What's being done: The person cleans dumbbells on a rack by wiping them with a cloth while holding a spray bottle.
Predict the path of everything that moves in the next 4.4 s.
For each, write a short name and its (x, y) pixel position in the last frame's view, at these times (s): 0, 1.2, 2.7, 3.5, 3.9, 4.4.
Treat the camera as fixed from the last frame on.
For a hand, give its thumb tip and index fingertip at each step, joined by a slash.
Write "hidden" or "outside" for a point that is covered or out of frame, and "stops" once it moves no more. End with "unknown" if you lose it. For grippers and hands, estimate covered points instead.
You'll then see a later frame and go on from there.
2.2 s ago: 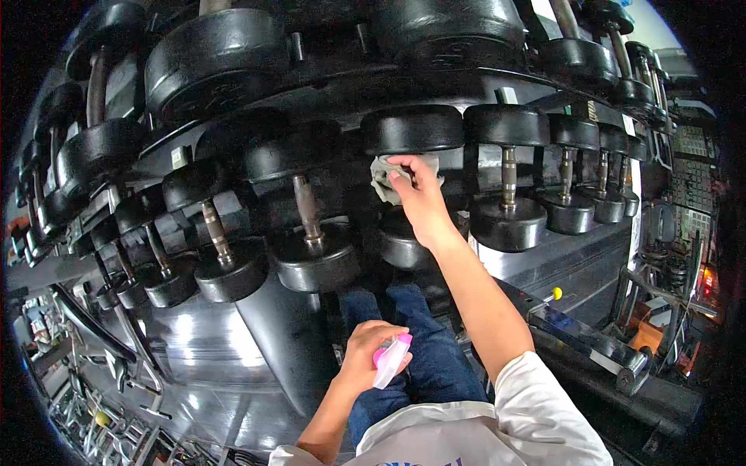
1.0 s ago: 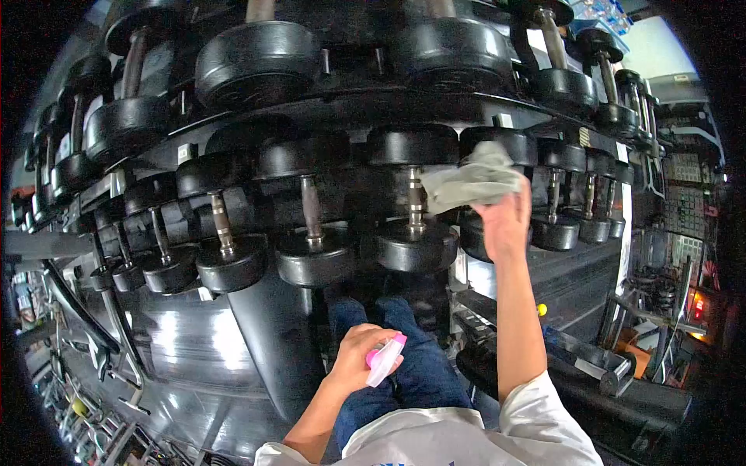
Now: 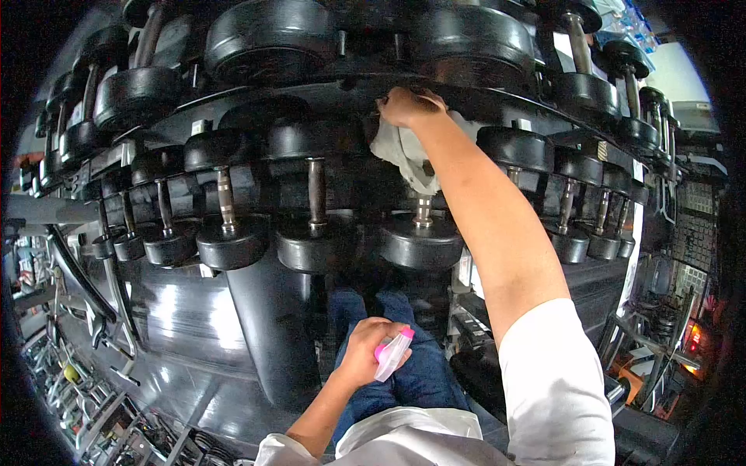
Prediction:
grey cleaning cloth: (408, 148) (444, 122) (392, 238) (437, 247) (437, 231) (441, 267)
pink and white spray bottle: (392, 353) (393, 356) (341, 370) (326, 363) (363, 364) (364, 354)
left hand: (406, 348)/(401, 328) (410, 352)/(410, 328) (360, 376)/(356, 348) (346, 363)/(342, 342) (382, 363)/(380, 343) (382, 356)/(381, 335)
right hand: (380, 96)/(394, 95) (457, 103)/(463, 102) (383, 205)/(386, 200) (446, 246)/(447, 233) (435, 207)/(440, 205) (452, 274)/(456, 263)

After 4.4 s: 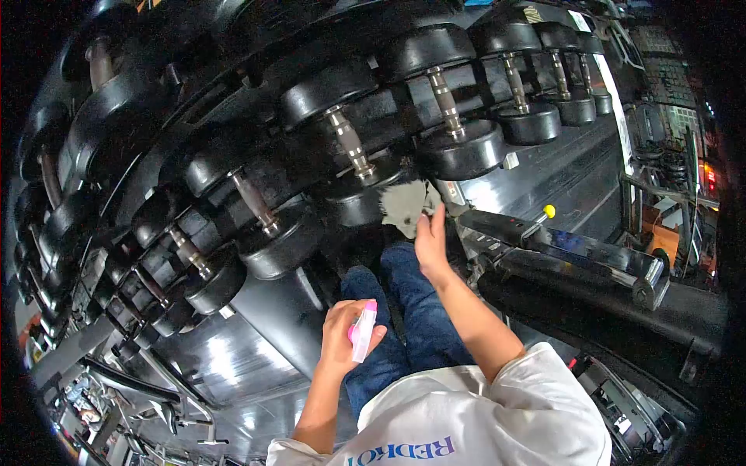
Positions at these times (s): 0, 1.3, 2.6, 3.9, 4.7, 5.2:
grey cleaning cloth: (408, 205) (411, 216) outside (237, 424) (398, 382) outside
pink and white spray bottle: (362, 330) (356, 352) outside outside outside outside
left hand: (382, 323)/(370, 304) (372, 345)/(360, 325) outside outside outside outside/(219, 446)
right hand: (422, 207)/(422, 193) (416, 211)/(420, 191) outside (300, 455)/(302, 441) (350, 351)/(337, 343) outside

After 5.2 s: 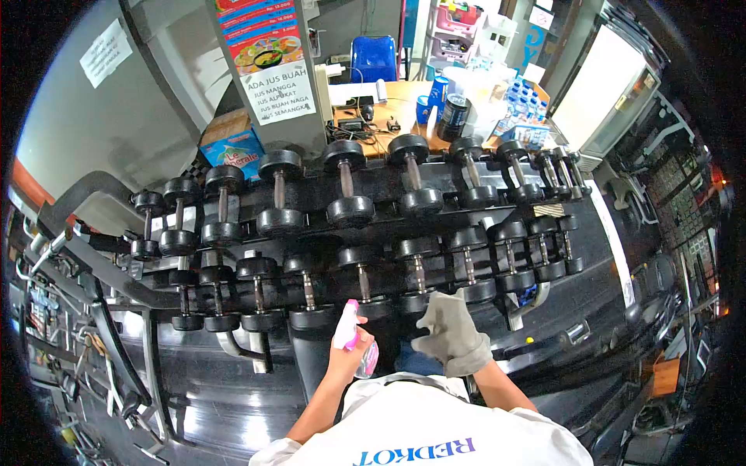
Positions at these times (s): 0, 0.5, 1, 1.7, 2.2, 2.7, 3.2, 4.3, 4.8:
grey cleaning cloth: (451, 332) (472, 229) (465, 212) (483, 192) (472, 175) (458, 149) (409, 142) (402, 138) (389, 149)
pink and white spray bottle: (352, 333) (381, 267) (400, 223) (413, 186) (417, 229) (426, 209) (430, 216) stops
left hand: (371, 330)/(362, 317) (398, 268)/(384, 255) (420, 225)/(404, 214) (431, 185)/(416, 184) (434, 231)/(419, 230) (437, 211)/(420, 202) (435, 226)/(419, 206) (435, 227)/(420, 216) (435, 230)/(421, 214)
right hand: (426, 335)/(433, 324) (451, 227)/(456, 217) (439, 203)/(444, 195) (483, 169)/(474, 173) (457, 161)/(456, 153) (446, 128)/(444, 123) (404, 143)/(400, 140) (398, 138)/(392, 135) (405, 155)/(388, 159)

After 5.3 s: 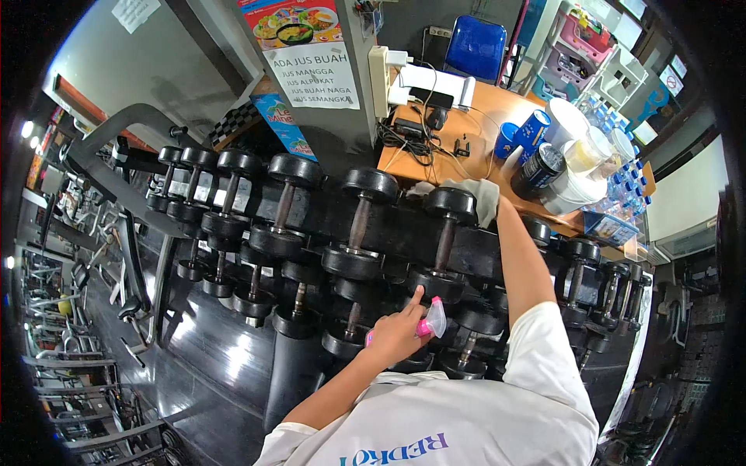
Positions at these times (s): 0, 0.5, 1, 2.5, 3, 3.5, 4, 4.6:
grey cleaning cloth: (476, 196) (492, 243) (429, 282) (470, 333) (437, 302) (471, 324) (430, 279) (362, 376)
pink and white spray bottle: (429, 320) (429, 322) (384, 331) (311, 379) (307, 380) (298, 379) (315, 385) (307, 380)
left hand: (428, 334)/(420, 311) (427, 338)/(421, 310) (400, 345)/(391, 307) (321, 392)/(323, 375) (319, 394)/(320, 379) (310, 390)/(309, 373) (325, 398)/(326, 381) (318, 393)/(319, 375)
right hand: (468, 197)/(458, 178) (482, 240)/(485, 217) (422, 292)/(425, 276) (498, 333)/(491, 315) (472, 293)/(467, 282) (493, 309)/(504, 294) (407, 289)/(416, 292) (369, 371)/(371, 363)

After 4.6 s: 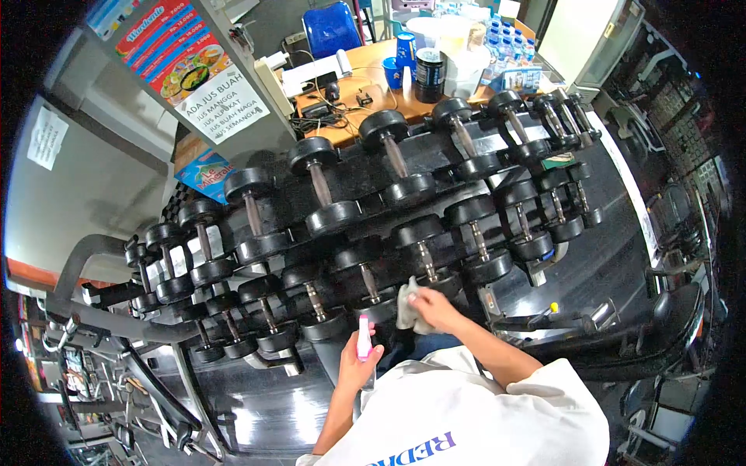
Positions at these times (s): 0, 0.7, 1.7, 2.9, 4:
grey cleaning cloth: (408, 306) (412, 337) (455, 294) (464, 279) (517, 257)
pink and white spray bottle: (364, 340) (386, 353) (467, 339) (460, 174) (455, 206)
left hand: (380, 344)/(370, 328) (399, 361)/(393, 347) (475, 353)/(475, 329) (475, 177)/(463, 170) (473, 209)/(464, 207)
right hand: (410, 296)/(406, 291) (414, 343)/(418, 336) (441, 298)/(434, 276) (455, 262)/(448, 271) (501, 246)/(507, 236)

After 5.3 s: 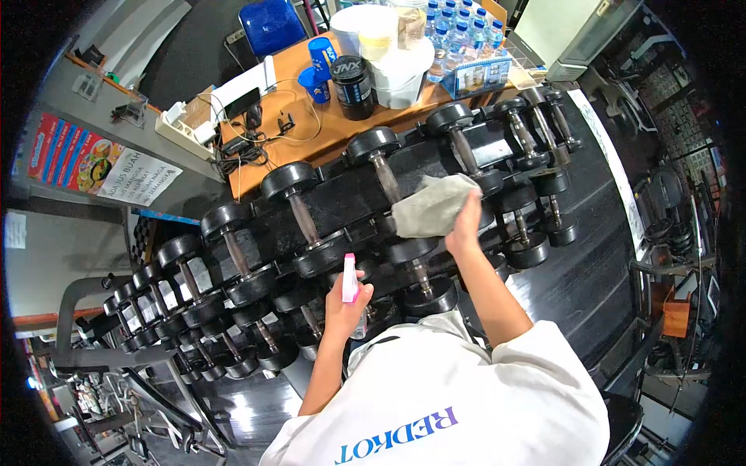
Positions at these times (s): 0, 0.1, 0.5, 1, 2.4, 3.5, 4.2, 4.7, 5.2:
grey cleaning cloth: (434, 206) (452, 204) (393, 209) (357, 204) (357, 150) (382, 162) (413, 167) (386, 189) (430, 225)
pink and white spray bottle: (351, 284) (352, 285) (364, 285) (361, 291) (407, 253) (404, 252) (405, 251) (405, 251) (347, 329)
left hand: (369, 285)/(360, 271) (370, 284)/(361, 273) (383, 286)/(372, 273) (380, 292)/(369, 281) (412, 265)/(398, 223) (409, 266)/(399, 224) (406, 267)/(399, 224) (410, 267)/(397, 227) (365, 332)/(356, 316)
right hand: (476, 184)/(459, 178) (490, 185)/(474, 177) (382, 233)/(377, 224) (373, 189)/(377, 187) (332, 142)/(344, 138) (386, 173)/(380, 161) (421, 158)/(418, 157) (409, 186)/(400, 183) (444, 220)/(441, 209)

